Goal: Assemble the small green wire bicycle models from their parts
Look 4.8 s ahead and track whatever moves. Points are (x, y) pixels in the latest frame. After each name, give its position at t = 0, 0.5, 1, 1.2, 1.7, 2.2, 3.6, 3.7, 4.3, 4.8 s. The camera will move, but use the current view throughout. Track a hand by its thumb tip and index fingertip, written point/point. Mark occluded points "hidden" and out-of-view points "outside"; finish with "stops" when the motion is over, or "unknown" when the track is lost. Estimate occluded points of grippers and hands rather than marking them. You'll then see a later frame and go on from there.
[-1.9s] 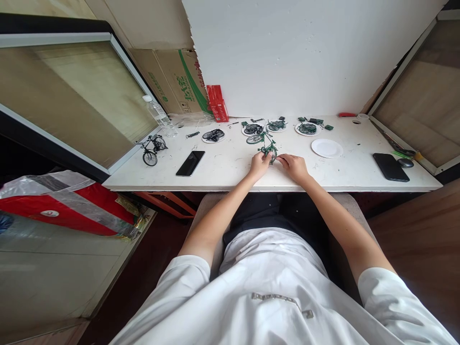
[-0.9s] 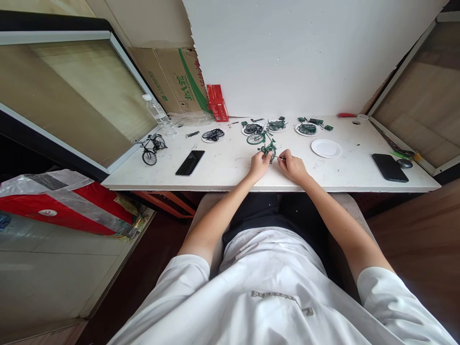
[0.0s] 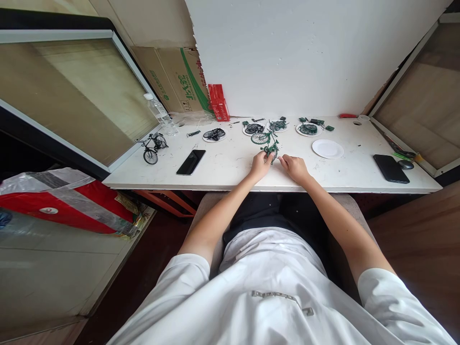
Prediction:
small green wire bicycle model: (267, 143) (265, 144) (267, 143) (266, 143) (268, 142) (275, 143) (291, 149) stops
left hand: (275, 152)/(271, 160) (274, 151)/(269, 160) (275, 152)/(272, 159) (274, 152)/(271, 160) (276, 151)/(271, 159) (276, 154)/(274, 154) (277, 158)/(270, 145) (276, 157)/(270, 146) (280, 159)/(268, 148) (278, 157)/(277, 154)
right hand: (278, 158)/(283, 165) (279, 159)/(280, 159) (280, 157)/(283, 163) (280, 157)/(283, 164) (281, 154)/(282, 154) (279, 153)/(276, 155) (283, 149)/(288, 155) stops

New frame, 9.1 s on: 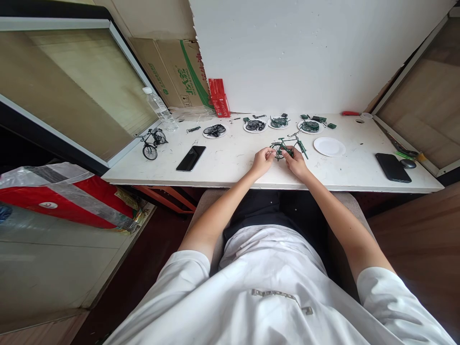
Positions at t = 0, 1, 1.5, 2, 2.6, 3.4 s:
small green wire bicycle model: (289, 147) (288, 147) (290, 147) (289, 147) (304, 143) (299, 144)
left hand: (276, 153)/(275, 154) (276, 153)/(275, 156) (273, 147)/(268, 143) (279, 151)/(274, 149) (269, 156)/(272, 149) (277, 153)/(272, 145)
right hand: (281, 150)/(284, 151) (280, 150)/(283, 152) (284, 148)/(286, 151) (283, 149)/(285, 153) (301, 140)/(300, 146) (295, 141)/(295, 148)

